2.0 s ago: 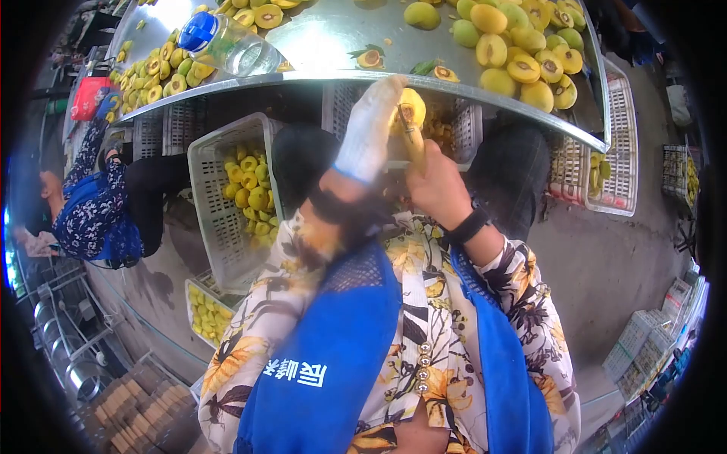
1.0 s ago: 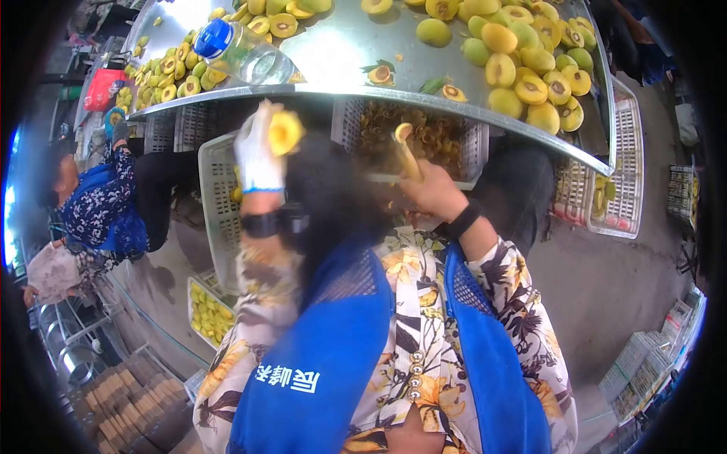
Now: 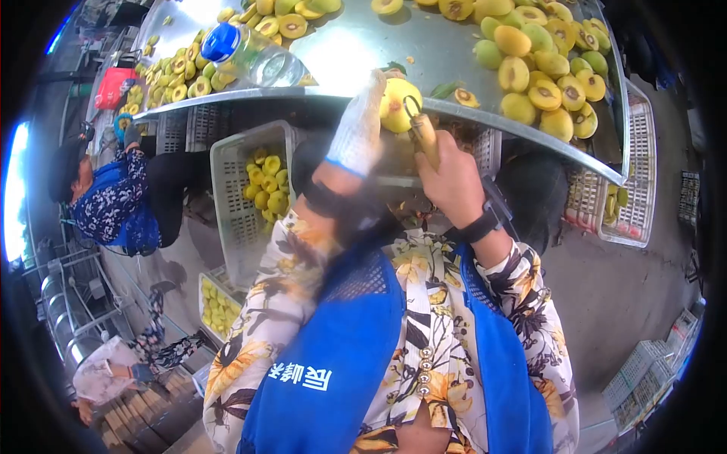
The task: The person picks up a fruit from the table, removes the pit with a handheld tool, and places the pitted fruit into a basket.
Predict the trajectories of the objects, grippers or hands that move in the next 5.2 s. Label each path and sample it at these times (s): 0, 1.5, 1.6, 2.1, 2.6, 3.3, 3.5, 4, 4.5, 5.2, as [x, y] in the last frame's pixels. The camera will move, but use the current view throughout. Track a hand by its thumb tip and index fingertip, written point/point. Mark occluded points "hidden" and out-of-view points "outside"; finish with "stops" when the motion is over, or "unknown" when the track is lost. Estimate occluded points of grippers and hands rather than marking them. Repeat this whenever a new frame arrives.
wooden-handled pitting tool: [425, 134] [427, 165] [427, 159] [472, 164] [446, 133] [441, 152] [432, 152] [442, 142] [436, 143] [420, 158]
yellow-green peach half: [488, 53] [488, 53] [488, 53] [461, 67] [415, 92] [436, 125] [421, 128] [418, 119] [424, 116] [410, 124]
left hand: [373, 72]/[398, 77] [291, 125]/[277, 121] [302, 111]/[286, 104] [493, 57]/[496, 48] [395, 56]/[418, 72] [416, 95]/[436, 99] [411, 95]/[435, 105] [403, 86]/[415, 86] [398, 84]/[417, 89] [392, 88]/[413, 98]
right hand: [422, 156]/[434, 146] [426, 182]/[437, 173] [425, 178]/[437, 170] [464, 177]/[478, 174] [441, 157]/[453, 148] [434, 179]/[448, 171] [432, 180]/[445, 170] [431, 160]/[447, 155] [433, 165]/[446, 160] [414, 174]/[427, 165]

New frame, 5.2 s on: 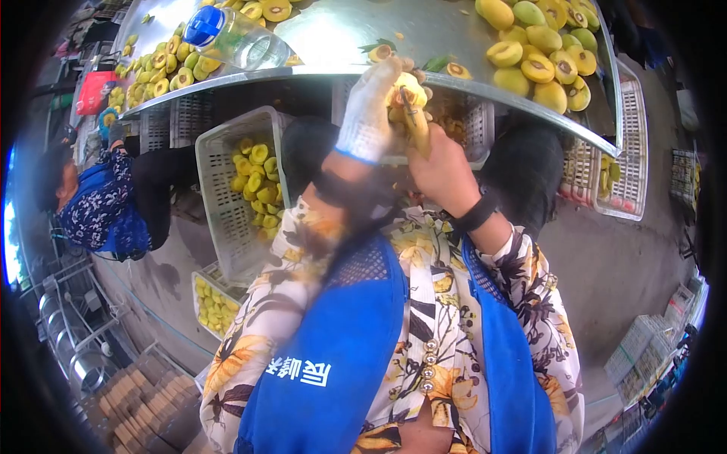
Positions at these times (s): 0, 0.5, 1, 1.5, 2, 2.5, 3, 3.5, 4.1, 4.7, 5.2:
wooden-handled pitting tool: [418, 129] [415, 141] [402, 143] [490, 117] [540, 111] [475, 108] [451, 140] [431, 153] [423, 158] [434, 139] [570, 157]
yellow-green peach half: [409, 92] [414, 106] [373, 90] hidden hidden hidden hidden hidden hidden hidden hidden
yellow peach half: [504, 53] [504, 53] [504, 53] [504, 53] [511, 61] [435, 130] [428, 111] [428, 120] [429, 124] hidden hidden
left hand: [388, 56]/[409, 68] [403, 66]/[419, 86] [351, 59]/[372, 68] [454, 53]/[436, 21] [509, 71]/[510, 53] [408, 70]/[445, 83] [403, 86]/[421, 88] [413, 79]/[430, 96] [416, 94]/[426, 102] [281, 108]/[260, 99] [556, 90]/[550, 65]
right hand: [413, 146]/[425, 137] [407, 162]/[412, 157] [395, 175]/[394, 171] [470, 131]/[471, 126] [516, 112]/[515, 111] [462, 131]/[453, 102] [443, 162]/[456, 146] [428, 179]/[440, 171] [410, 188]/[412, 182] [432, 158]/[440, 146] [546, 154]/[550, 147]

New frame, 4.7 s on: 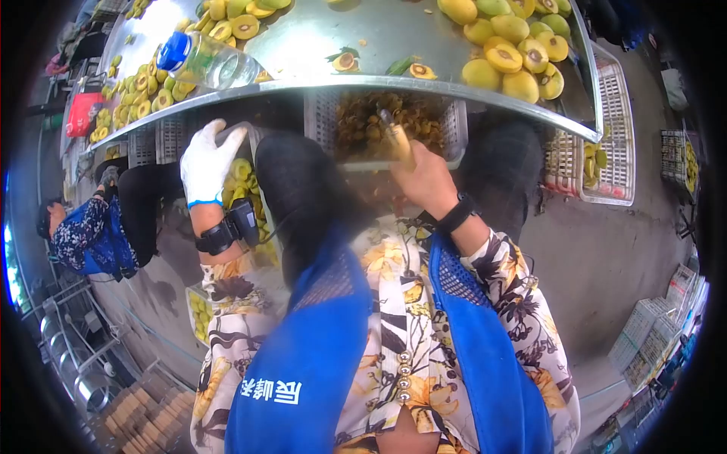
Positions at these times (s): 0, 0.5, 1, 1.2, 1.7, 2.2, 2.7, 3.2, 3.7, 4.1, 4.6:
wooden-handled pitting tool: [399, 143] [543, 148] [464, 94] [416, 108] [408, 136] [394, 151] [390, 154] [401, 141] [403, 158] [405, 175] [402, 135]
yellow peach half: [503, 57] [516, 64] [421, 98] [388, 106] [399, 106] [387, 114] [390, 118] hidden hidden hidden hidden
yellow peach half: [480, 75] [480, 75] [480, 75] [480, 75] [480, 75] [480, 75] [480, 75] [480, 75] [428, 69] [369, 68] [382, 108]
left hand: [245, 127]/[227, 119] [525, 79]/[518, 54] [420, 84]/[425, 63] [368, 74]/[389, 80] [382, 79]/[398, 84] [372, 75]/[391, 93] [364, 77]/[389, 95] [305, 78]/[291, 72] [497, 79]/[488, 58] [345, 31]/[386, 48] [354, 73]/[385, 82]
right hand: [397, 163]/[406, 150] [515, 147]/[521, 140] [437, 95]/[436, 90] [401, 118]/[420, 103] [403, 160]/[416, 154] [387, 174]/[390, 165] [382, 189]/[381, 181] [402, 165]/[415, 158] [424, 177]/[433, 170] [409, 189]/[419, 178] [402, 156]/[416, 151]

